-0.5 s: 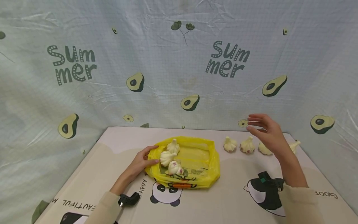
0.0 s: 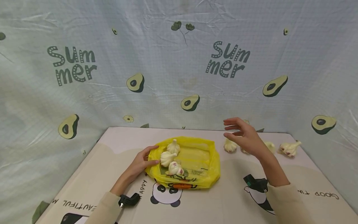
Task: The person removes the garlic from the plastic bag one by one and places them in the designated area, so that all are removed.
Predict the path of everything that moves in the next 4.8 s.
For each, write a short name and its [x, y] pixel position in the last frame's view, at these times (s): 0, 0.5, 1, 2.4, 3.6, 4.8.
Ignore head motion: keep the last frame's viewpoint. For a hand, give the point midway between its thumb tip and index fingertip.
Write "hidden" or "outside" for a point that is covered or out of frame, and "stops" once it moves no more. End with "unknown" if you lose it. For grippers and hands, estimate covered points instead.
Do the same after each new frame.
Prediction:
garlic bulb with purple marks: [175, 169] [175, 169] [175, 169] [178, 165] [199, 152] [220, 153]
right hand: [221, 127] [188, 146] [174, 164] [174, 166] [197, 154] [214, 154]

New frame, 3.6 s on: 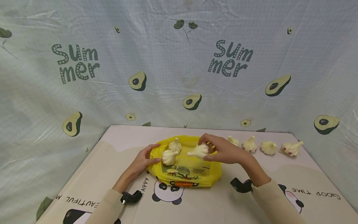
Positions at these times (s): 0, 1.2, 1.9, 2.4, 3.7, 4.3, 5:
garlic bulb with purple marks: [200, 151] [221, 152] [231, 149] [237, 148] [241, 154] [239, 157] [238, 157]
right hand: [199, 152] [216, 153] [226, 147] [234, 147] [239, 154] [237, 156] [236, 157]

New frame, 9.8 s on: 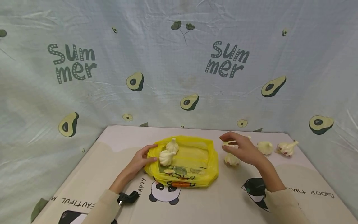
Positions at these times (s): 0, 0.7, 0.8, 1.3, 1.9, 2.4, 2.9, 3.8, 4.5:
right hand: [218, 143] [187, 141] [184, 140] [172, 145] [170, 153] [169, 156] [169, 157] [170, 155] [165, 162]

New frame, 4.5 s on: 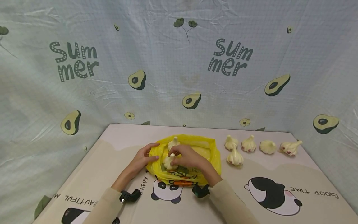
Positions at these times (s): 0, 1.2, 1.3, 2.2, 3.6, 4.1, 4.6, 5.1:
white ridged garlic bulb: [171, 163] [171, 162] [170, 161] [171, 156] [178, 150] [190, 148] [206, 146] [223, 145]
right hand: [167, 160] [165, 160] [165, 159] [166, 156] [172, 149] [184, 147] [200, 145] [218, 143]

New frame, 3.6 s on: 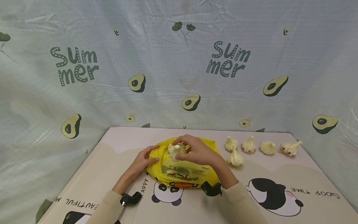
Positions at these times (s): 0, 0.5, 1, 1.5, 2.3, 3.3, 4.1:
white ridged garlic bulb: [177, 152] [190, 149] [205, 147] [223, 146] [245, 148] [256, 150] [255, 156]
right hand: [171, 151] [184, 149] [200, 146] [218, 144] [241, 145] [252, 147] [251, 154]

